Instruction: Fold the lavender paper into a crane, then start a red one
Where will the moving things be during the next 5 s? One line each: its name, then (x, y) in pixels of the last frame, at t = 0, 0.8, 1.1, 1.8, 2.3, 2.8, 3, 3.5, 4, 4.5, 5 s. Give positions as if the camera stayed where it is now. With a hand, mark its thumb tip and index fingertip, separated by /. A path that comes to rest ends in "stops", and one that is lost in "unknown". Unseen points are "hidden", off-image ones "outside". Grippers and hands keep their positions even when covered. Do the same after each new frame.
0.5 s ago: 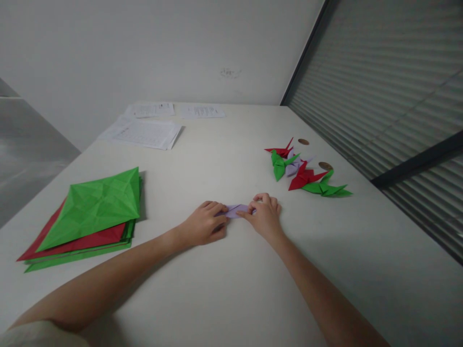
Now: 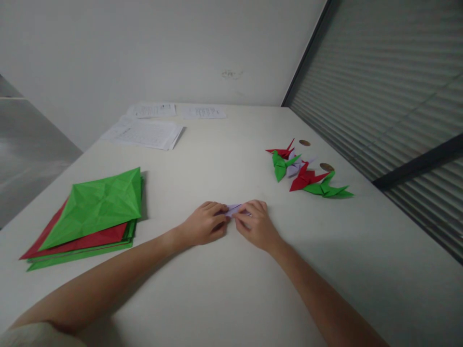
partly folded lavender paper: (235, 209) (237, 212) (233, 213) (236, 213) (234, 215) (234, 216) (233, 216) (232, 209) (231, 207) (230, 200) (226, 204)
left hand: (226, 226)/(229, 224) (226, 222)/(221, 224) (225, 218)/(228, 216) (230, 232)/(240, 216) (227, 225)/(234, 219) (226, 224)/(233, 218) (225, 223)/(234, 218) (225, 218)/(222, 215) (223, 216)/(224, 216) (230, 212)/(225, 211) (230, 216)/(228, 214)
right hand: (238, 217)/(235, 219) (250, 207)/(242, 208) (240, 218)/(232, 215) (240, 214)/(233, 209) (240, 217)/(231, 213) (240, 217)/(231, 210) (237, 217)/(231, 212) (232, 221)/(232, 210) (239, 218)/(233, 202) (236, 215)/(235, 207) (231, 218)/(230, 212)

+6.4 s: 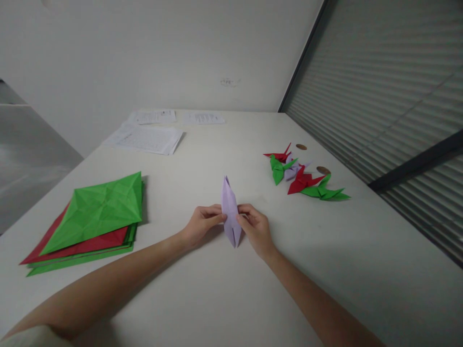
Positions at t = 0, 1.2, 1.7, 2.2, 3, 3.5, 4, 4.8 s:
partly folded lavender paper: (231, 213) (231, 214) (229, 212) (229, 213) (228, 216) (228, 217) (226, 219) (225, 225)
left hand: (229, 217)/(230, 218) (231, 219)/(228, 218) (233, 219)/(227, 218) (231, 216)/(225, 206) (231, 214)/(230, 213) (232, 215)/(230, 217) (230, 212)/(227, 217) (224, 206)/(224, 220)
right hand: (236, 215)/(234, 214) (229, 215)/(231, 218) (230, 212)/(234, 214) (229, 212)/(231, 209) (229, 211)/(230, 213) (228, 211)/(231, 216) (227, 214)/(231, 221) (223, 220)/(227, 233)

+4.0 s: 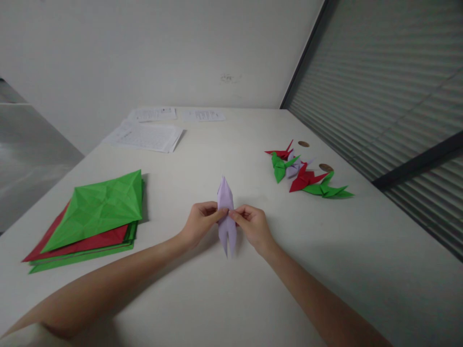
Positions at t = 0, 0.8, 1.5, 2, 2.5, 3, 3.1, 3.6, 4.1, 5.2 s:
partly folded lavender paper: (226, 217) (226, 223) (226, 227) (223, 233) (222, 234) (222, 238) stops
left hand: (230, 210)/(228, 215) (224, 204)/(224, 219) (224, 204)/(229, 212) (223, 198)/(227, 201) (219, 199)/(214, 213) (224, 202)/(217, 217) (225, 203)/(228, 212) (230, 208)/(235, 215) (234, 216)/(232, 223) (227, 204)/(232, 212)
right hand: (228, 212)/(232, 219) (223, 218)/(228, 231) (223, 219)/(224, 238) (221, 222)/(220, 242) (219, 225)/(217, 242) (211, 236)/(211, 246) (212, 233)/(212, 242) stops

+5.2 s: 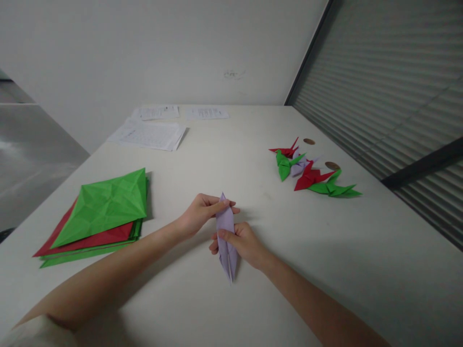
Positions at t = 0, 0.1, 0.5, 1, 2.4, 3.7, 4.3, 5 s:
partly folded lavender paper: (226, 237) (227, 236) (225, 238) (232, 230) (245, 213) (239, 208) (227, 214) (232, 209)
left hand: (232, 202)/(236, 210) (231, 200)/(236, 208) (229, 196)/(233, 203) (236, 208)/(228, 228) (240, 223)/(237, 228) (234, 210)/(236, 209) (229, 204)/(223, 185) (229, 208)/(233, 204)
right hand: (217, 230)/(214, 239) (218, 230)/(214, 240) (215, 233)/(213, 243) (224, 221)/(218, 229) (243, 205)/(236, 208) (241, 207)/(240, 204) (235, 213)/(235, 197) (239, 213)/(233, 208)

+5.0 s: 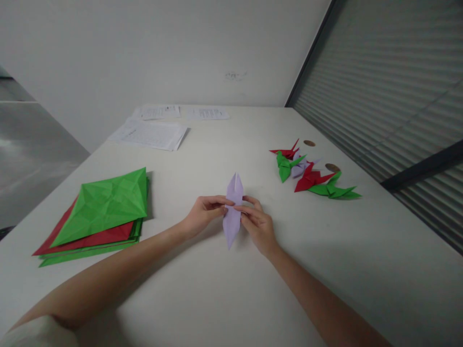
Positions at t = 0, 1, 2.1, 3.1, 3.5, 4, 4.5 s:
left hand: (230, 209)/(233, 205) (231, 218)/(236, 205) (236, 216)/(230, 217) (235, 212)/(228, 214) (235, 212)/(227, 214) (234, 212)/(225, 209) (237, 214)/(232, 216)

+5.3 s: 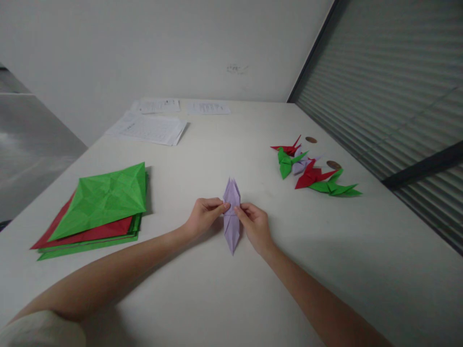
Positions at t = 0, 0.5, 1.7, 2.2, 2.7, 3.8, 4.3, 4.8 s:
partly folded lavender paper: (231, 216) (227, 224) (228, 236) (230, 234) (234, 227) (241, 215) (227, 207) (237, 213)
left hand: (234, 205)/(225, 218) (232, 203)/(228, 213) (237, 208)/(232, 214) (238, 208)/(235, 213) (236, 205)/(229, 224) (239, 213)/(234, 209) (229, 198)/(226, 186) (234, 212)/(236, 205)
right hand: (234, 208)/(235, 209) (228, 215)/(232, 225) (217, 232)/(226, 243) (220, 228)/(224, 240) (226, 220)/(223, 229) (235, 212)/(239, 223) (231, 223)/(226, 211) (246, 211)/(240, 205)

